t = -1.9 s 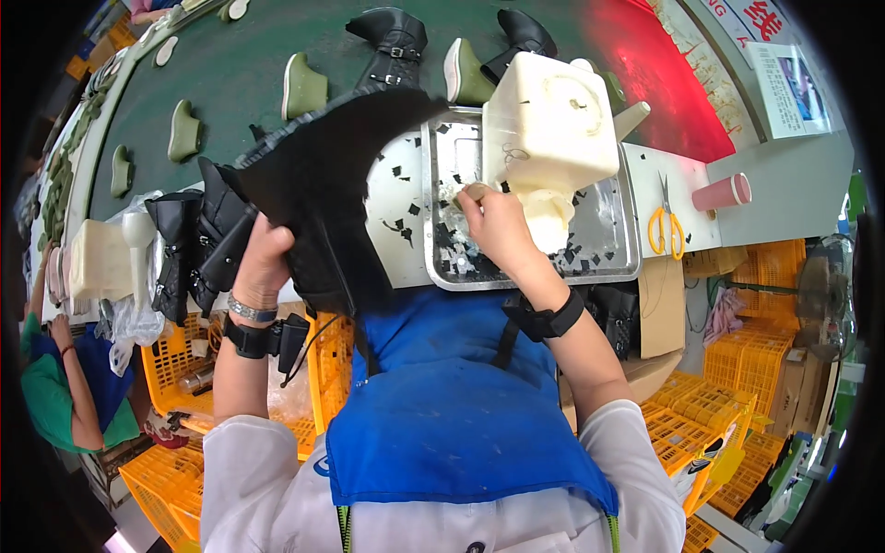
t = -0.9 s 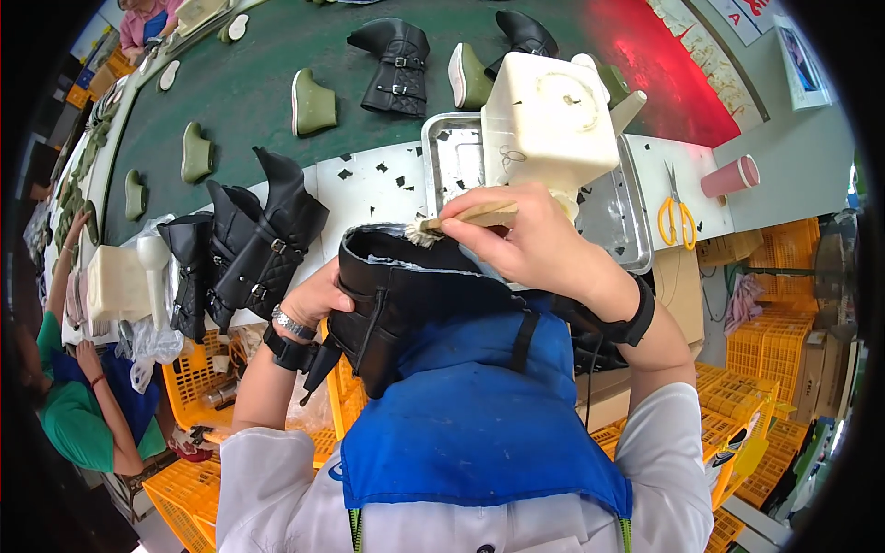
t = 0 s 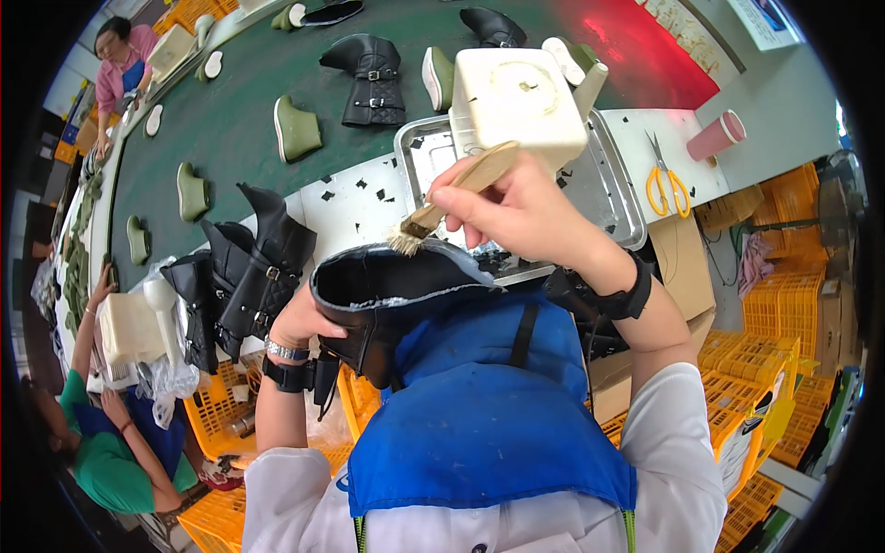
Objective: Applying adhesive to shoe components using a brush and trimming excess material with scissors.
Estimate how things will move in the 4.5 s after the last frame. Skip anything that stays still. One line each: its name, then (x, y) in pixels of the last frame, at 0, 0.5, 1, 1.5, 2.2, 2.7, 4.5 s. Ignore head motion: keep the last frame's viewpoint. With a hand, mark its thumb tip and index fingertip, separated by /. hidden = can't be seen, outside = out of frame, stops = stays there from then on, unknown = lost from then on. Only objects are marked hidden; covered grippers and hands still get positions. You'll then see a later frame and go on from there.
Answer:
black leather boot upper: (380, 301) (145, 211) (218, 84) (248, 126) (283, 129) stops
wooden glue brush: (454, 196) (575, 188) (550, 209) (538, 193) stops
left hand: (348, 342)/(361, 267) (128, 265)/(122, 221) (211, 114)/(187, 92) (246, 137)/(231, 115) (510, 350)/(564, 293) (531, 340)/(553, 316) unknown
right hand: (440, 199)/(437, 200) (568, 181)/(564, 180) (547, 211)/(553, 212) (622, 290)/(627, 287) (558, 342)/(560, 340) (589, 294)/(597, 286) (589, 232)/(568, 241)

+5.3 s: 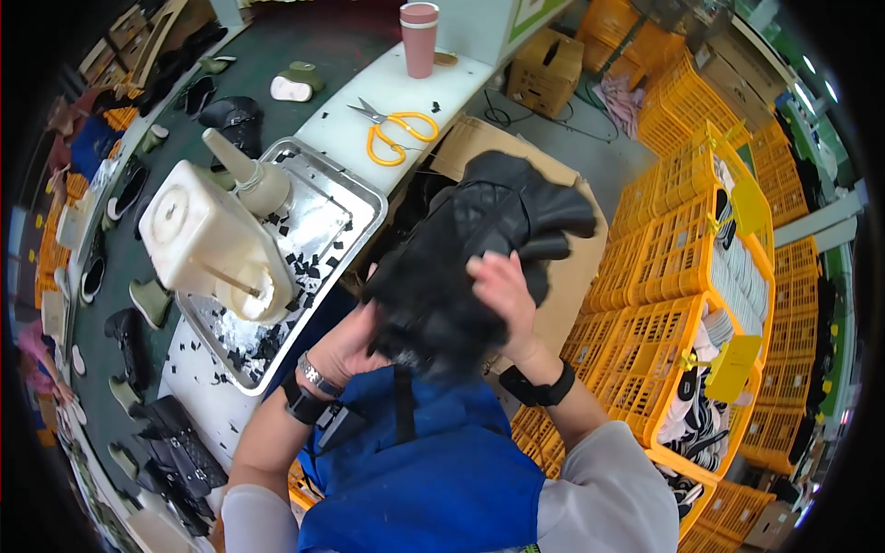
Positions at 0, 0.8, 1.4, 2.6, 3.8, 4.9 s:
yellow-handled scissors: (391, 130) (391, 130) (391, 130) (404, 130) (505, 333) (502, 343)
bunch of black boot uppers: (463, 263) (417, 311) (381, 347) (405, 329) hidden hidden
left hand: (374, 268)/(436, 287) (371, 348)/(375, 307) (340, 400)/(327, 321) (362, 389)/(347, 313) unknown
right hand: (477, 307)/(477, 290) (431, 368)/(428, 374) (513, 268)/(498, 261) (412, 147)/(425, 122) (508, 357)/(485, 318) (503, 369)/(499, 341)

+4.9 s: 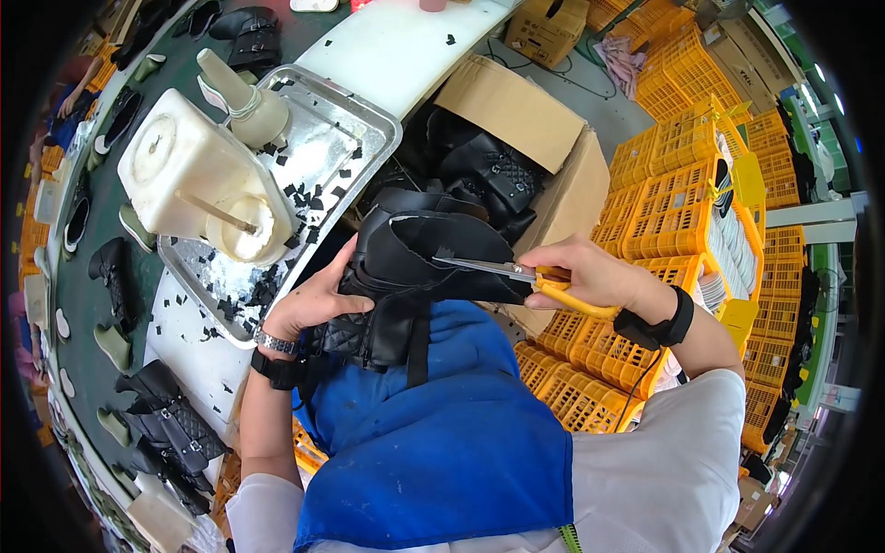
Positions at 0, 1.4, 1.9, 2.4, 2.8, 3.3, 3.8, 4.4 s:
yellow-handled scissors: (534, 279) (544, 241) (550, 250) (554, 256) (554, 253) (565, 259) (572, 260) (568, 224)
bunch of black boot uppers: hidden (433, 283) (437, 291) (438, 292) (441, 295) (441, 301) (441, 304) (433, 321)
right hand: (531, 308)/(526, 278) (539, 262)/(521, 236) (536, 281)/(516, 244) (538, 292)/(517, 255) (540, 285)/(524, 252) (554, 287)/(527, 251) (564, 292)/(543, 255) (553, 250)/(537, 213)

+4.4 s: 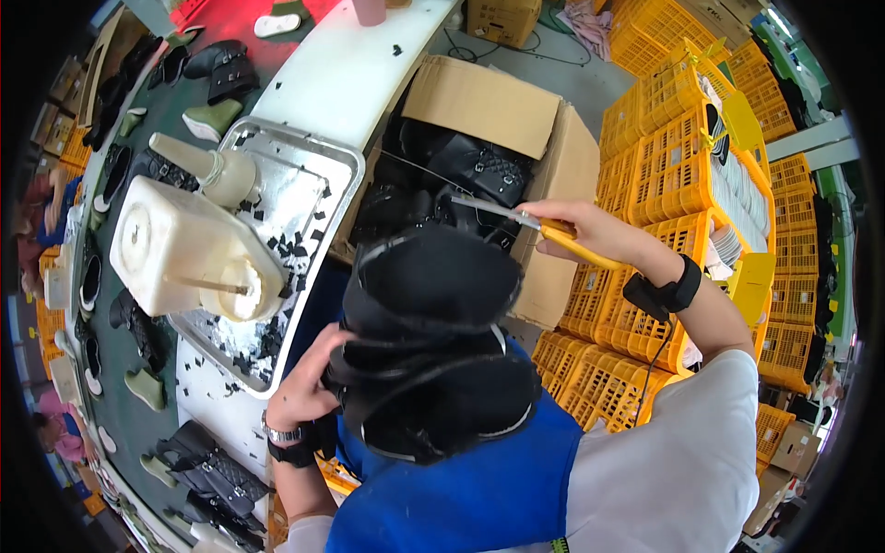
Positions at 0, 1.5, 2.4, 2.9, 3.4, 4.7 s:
yellow-handled scissors: (539, 227) (541, 275) (531, 298) (502, 313) (507, 315) (522, 304)
bunch of black boot uppers: (431, 343) (409, 308) (413, 313) (421, 312) stops
left hand: (347, 392)/(358, 338) (372, 371)/(336, 301) (363, 364)/(342, 298) (358, 375)/(352, 300) (357, 375)/(354, 304) (359, 377)/(361, 312)
right hand: (541, 248)/(516, 213) (512, 307)/(514, 266) (525, 311)/(511, 283) (499, 318)/(477, 296) (509, 327)/(498, 310) (513, 325)/(499, 299)

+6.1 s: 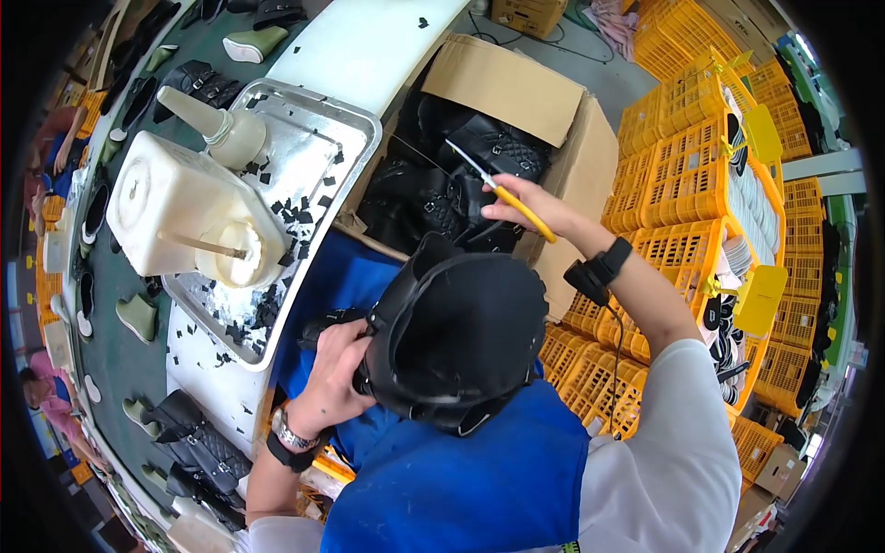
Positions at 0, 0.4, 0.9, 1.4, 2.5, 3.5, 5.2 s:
yellow-handled scissors: (501, 191) (474, 190) (524, 152) (536, 229) (542, 240) (589, 193) (342, 70)
bunch of black boot uppers: (442, 332) (448, 316) (443, 298) (445, 301) (449, 304) (415, 213) (170, 466)
left hand: (382, 386)/(377, 336) (387, 379)/(388, 334) (391, 366)/(386, 317) (390, 367)/(389, 320) (397, 368)/(400, 313) (373, 268)/(412, 256) (188, 489)/(170, 496)
right hand: (480, 218)/(480, 199) (456, 217)/(444, 198) (507, 177)/(495, 165) (554, 238)/(513, 209) (559, 247)/(523, 221) (568, 181)/(572, 182) (228, 337)/(214, 333)

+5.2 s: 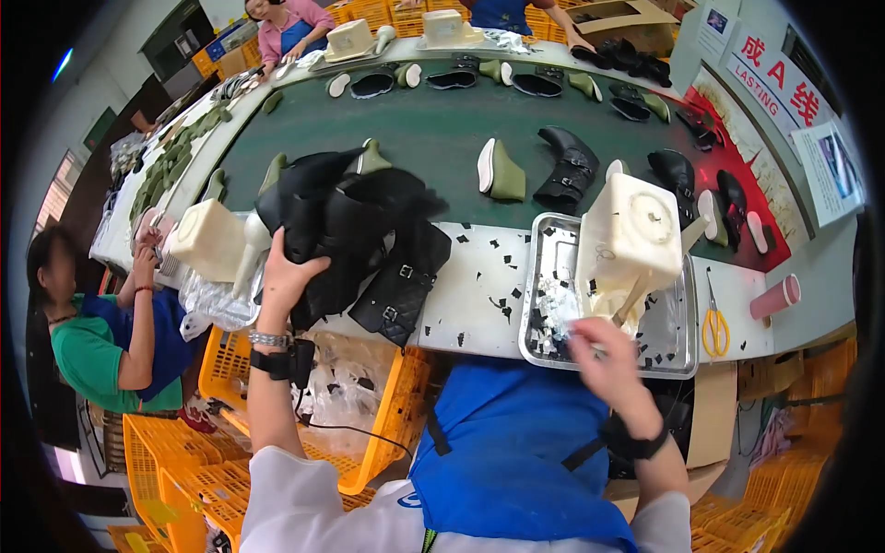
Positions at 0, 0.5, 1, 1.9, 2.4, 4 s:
wooden glue brush: (631, 299) (631, 299) (631, 299) (631, 299) (631, 299) (676, 291)
bunch of black boot uppers: (339, 228) (378, 241) (350, 249) (357, 237) stops
black quilted boot upper: hidden hidden (443, 259) (525, 297) (542, 285) (532, 342)
left hand: (327, 260)/(296, 225) (358, 273)/(316, 221) (341, 277)/(302, 238) (501, 372)/(496, 276) (511, 358)/(505, 276) (480, 351)/(521, 331)
right hand: (584, 341)/(581, 325) (414, 291)/(427, 260) (448, 266)/(451, 252) (558, 357)/(567, 347) (513, 364)/(521, 335) (666, 291)/(662, 294)

